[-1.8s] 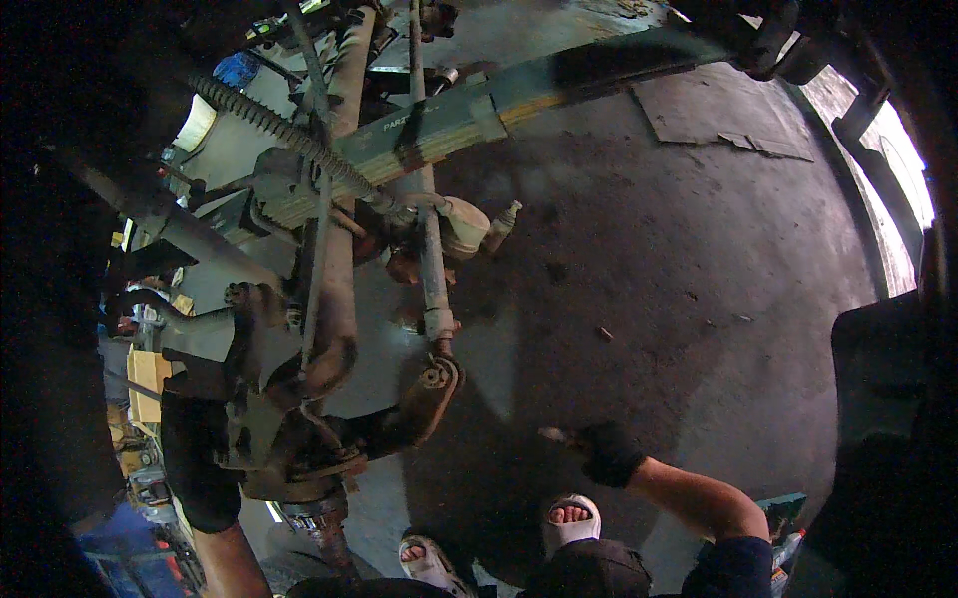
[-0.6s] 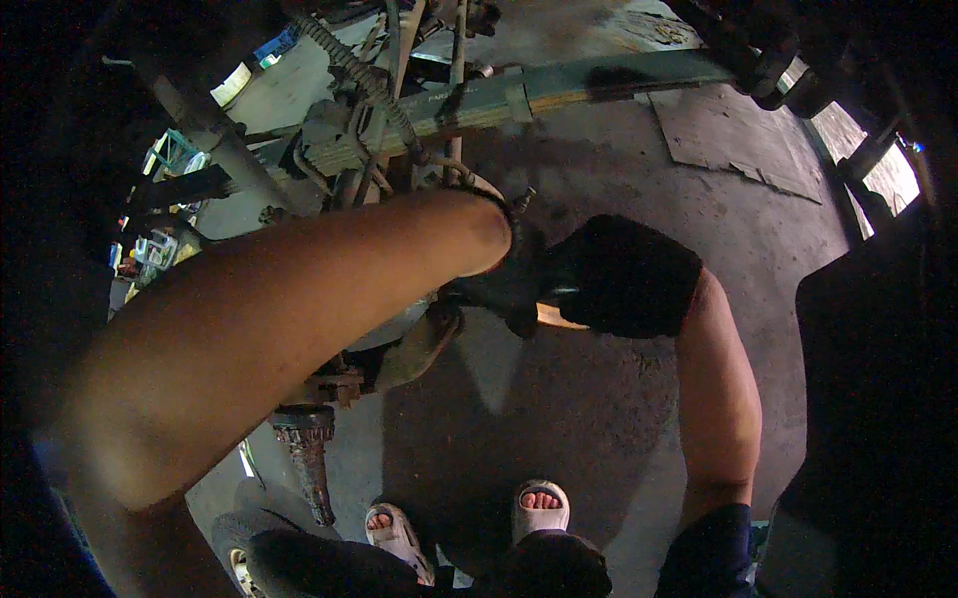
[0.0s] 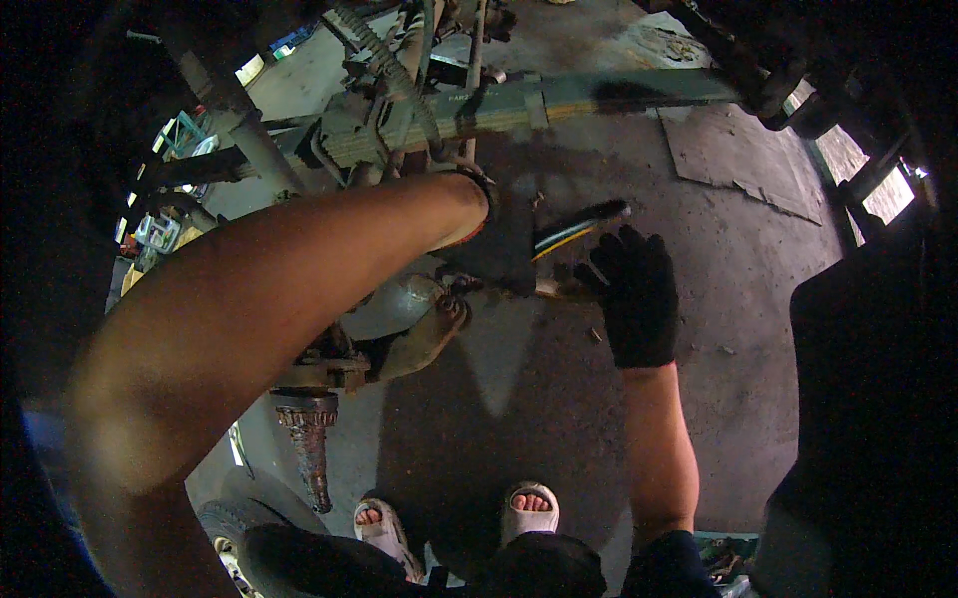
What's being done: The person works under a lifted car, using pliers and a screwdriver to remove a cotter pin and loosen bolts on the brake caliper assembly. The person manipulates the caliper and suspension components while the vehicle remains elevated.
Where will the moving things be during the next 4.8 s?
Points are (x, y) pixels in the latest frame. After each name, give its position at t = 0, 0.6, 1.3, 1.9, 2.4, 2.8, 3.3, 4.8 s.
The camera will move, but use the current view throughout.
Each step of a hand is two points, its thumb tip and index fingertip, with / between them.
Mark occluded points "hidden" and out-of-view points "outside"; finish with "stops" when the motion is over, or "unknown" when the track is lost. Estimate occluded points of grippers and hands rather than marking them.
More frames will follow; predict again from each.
yellow and black handled pliers: (551, 263) (560, 247) (559, 250) (563, 247) (562, 246) (567, 248) (577, 271) (576, 260)
left hand: (508, 296)/(488, 276) (524, 286)/(512, 269) (521, 266)/(513, 251) (514, 264)/(505, 245) (522, 262)/(509, 247) (525, 255)/(517, 247) (543, 264)/(535, 250) (540, 285)/(534, 275)
right hand: (599, 266)/(599, 234) (618, 222)/(599, 197) (607, 218)/(593, 199) (604, 199)/(599, 178) (602, 199)/(588, 182) (605, 199)/(595, 184) (620, 231)/(612, 210) (606, 216)/(606, 210)

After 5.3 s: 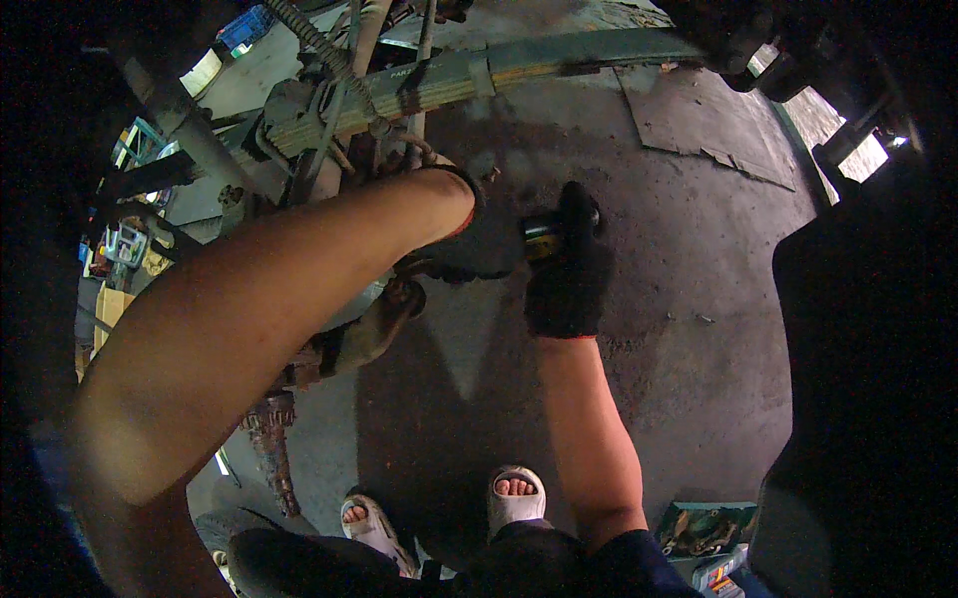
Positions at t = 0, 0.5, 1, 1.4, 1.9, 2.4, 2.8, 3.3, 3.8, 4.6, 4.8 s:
yellow and black handled pliers: (539, 236) (539, 241) (532, 241) (550, 231) (506, 217) (565, 266) (502, 266) (433, 267) (447, 261) (446, 235) (447, 237)
left hand: (511, 268)/(504, 256) (513, 270)/(506, 254) (504, 272)/(497, 252) (498, 268)/(491, 249) (483, 242)/(487, 203) (463, 242)/(470, 218) (448, 221)/(467, 199) (116, 289)/(109, 242) (173, 311)/(182, 289) (197, 332)/(190, 291) (198, 334)/(191, 294)
right hand: (570, 198)/(563, 188) (549, 216)/(556, 196) (578, 211)/(571, 212) (595, 229)/(585, 206) (564, 213)/(574, 176) (631, 246)/(561, 239) (526, 287)/(500, 289) (468, 279)/(445, 242) (468, 290)/(463, 270) stops

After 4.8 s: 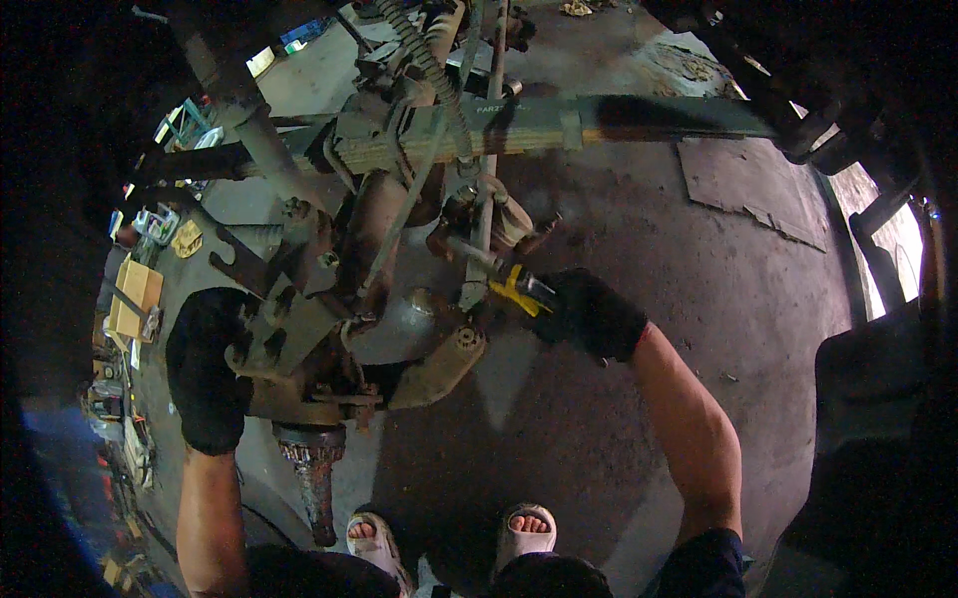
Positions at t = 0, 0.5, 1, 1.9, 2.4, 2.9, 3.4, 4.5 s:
yellow and black handled pliers: (510, 283) (503, 302) (497, 315) (512, 270) (509, 304) (530, 281) (532, 313) (528, 331)
left hand: (242, 349)/(239, 308) (246, 354)/(238, 303) (243, 358)/(240, 297) (252, 352)/(241, 297) (251, 351)/(244, 296) (249, 335)/(245, 299) (242, 322)/(248, 302) (244, 334)/(249, 305)
right hand: (527, 337)/(518, 314) (540, 329)/(526, 303) (536, 334)/(506, 294) (542, 308)/(513, 284) (554, 330)/(528, 302) (572, 316)/(550, 284) (585, 342)/(548, 303) (570, 351)/(553, 321)

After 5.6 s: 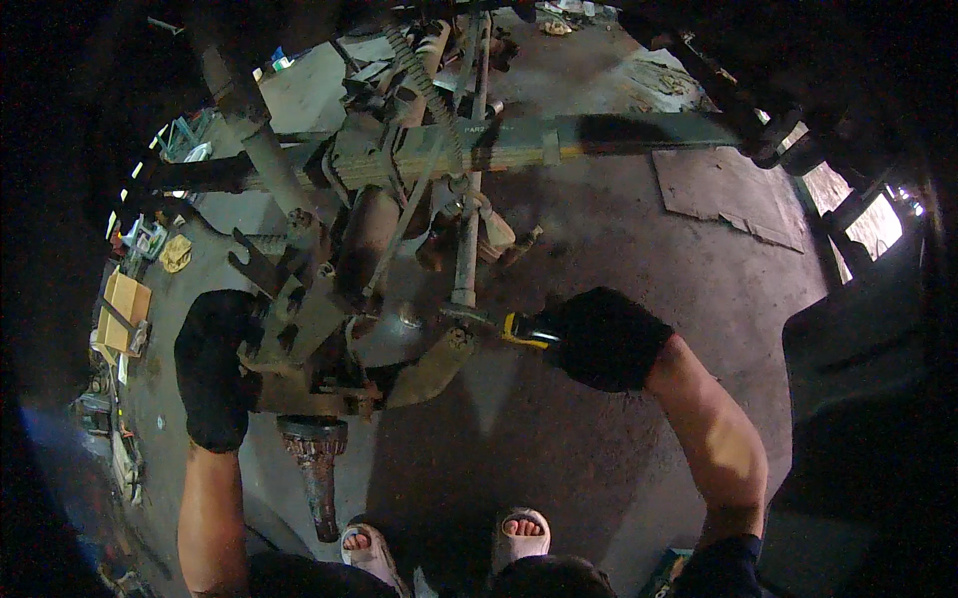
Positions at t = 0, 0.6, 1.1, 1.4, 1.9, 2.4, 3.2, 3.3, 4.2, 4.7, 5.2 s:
yellow and black handled pliers: (510, 327) (513, 307) (509, 291) (494, 287) (482, 319) (482, 325) (487, 415) (481, 415) (466, 412) (510, 406) (512, 407)
left hand: (247, 326)/(245, 306) (242, 345)/(243, 305) (234, 319)/(241, 310) (227, 318)/(240, 309) (227, 316)/(241, 307) (234, 327)/(248, 311) (256, 318)/(264, 302) (255, 318)/(266, 304) (315, 405)/(317, 391) (250, 289)/(246, 259) (365, 250)/(372, 229)
right hand: (558, 347)/(542, 325) (550, 343)/(527, 316) (537, 326)/(520, 300) (519, 338)/(497, 318) (529, 328)/(498, 308) (539, 321)/(513, 303) (476, 473)/(464, 443) (473, 470)/(457, 443) (460, 464)/(432, 446) (490, 448)/(499, 453) (509, 450)/(540, 434)

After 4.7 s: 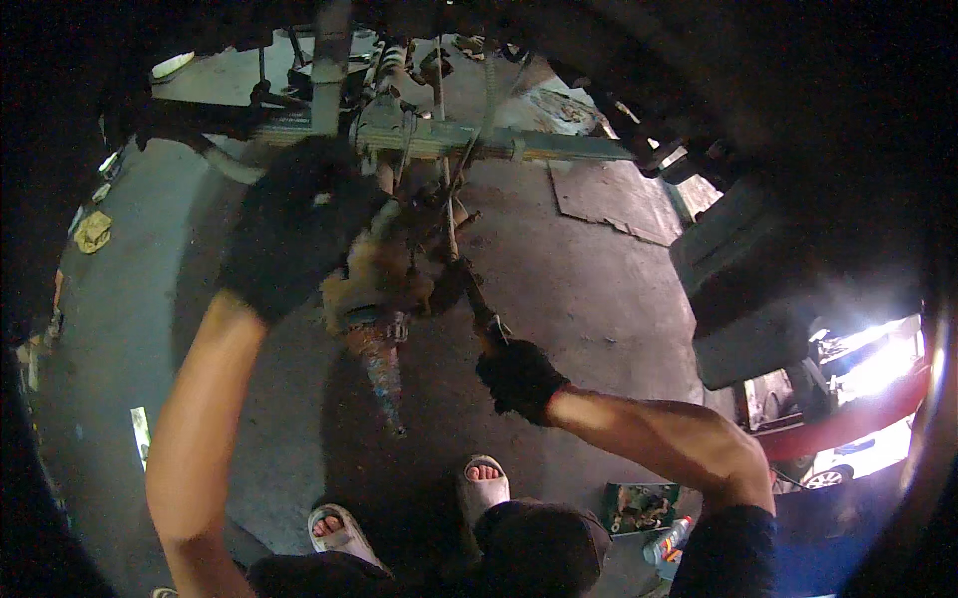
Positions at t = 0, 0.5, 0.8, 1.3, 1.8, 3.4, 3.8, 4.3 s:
yellow and black handled pliers: (489, 327) (497, 323) (484, 331) (480, 349) (477, 354) (463, 461) (595, 477) (621, 532)
left hand: (345, 195)/(330, 175) (403, 195)/(406, 182) (400, 190)/(406, 179) (384, 211)/(394, 192) (385, 224)/(385, 213) (382, 190)/(391, 169) (365, 183)/(370, 168) unknown
right hand: (478, 364)/(483, 371) (500, 357)/(517, 344) (474, 369)/(492, 359) (461, 386)/(458, 382) (459, 392)/(455, 388) (469, 447)/(462, 450) (578, 513)/(583, 507) (605, 539)/(604, 544)

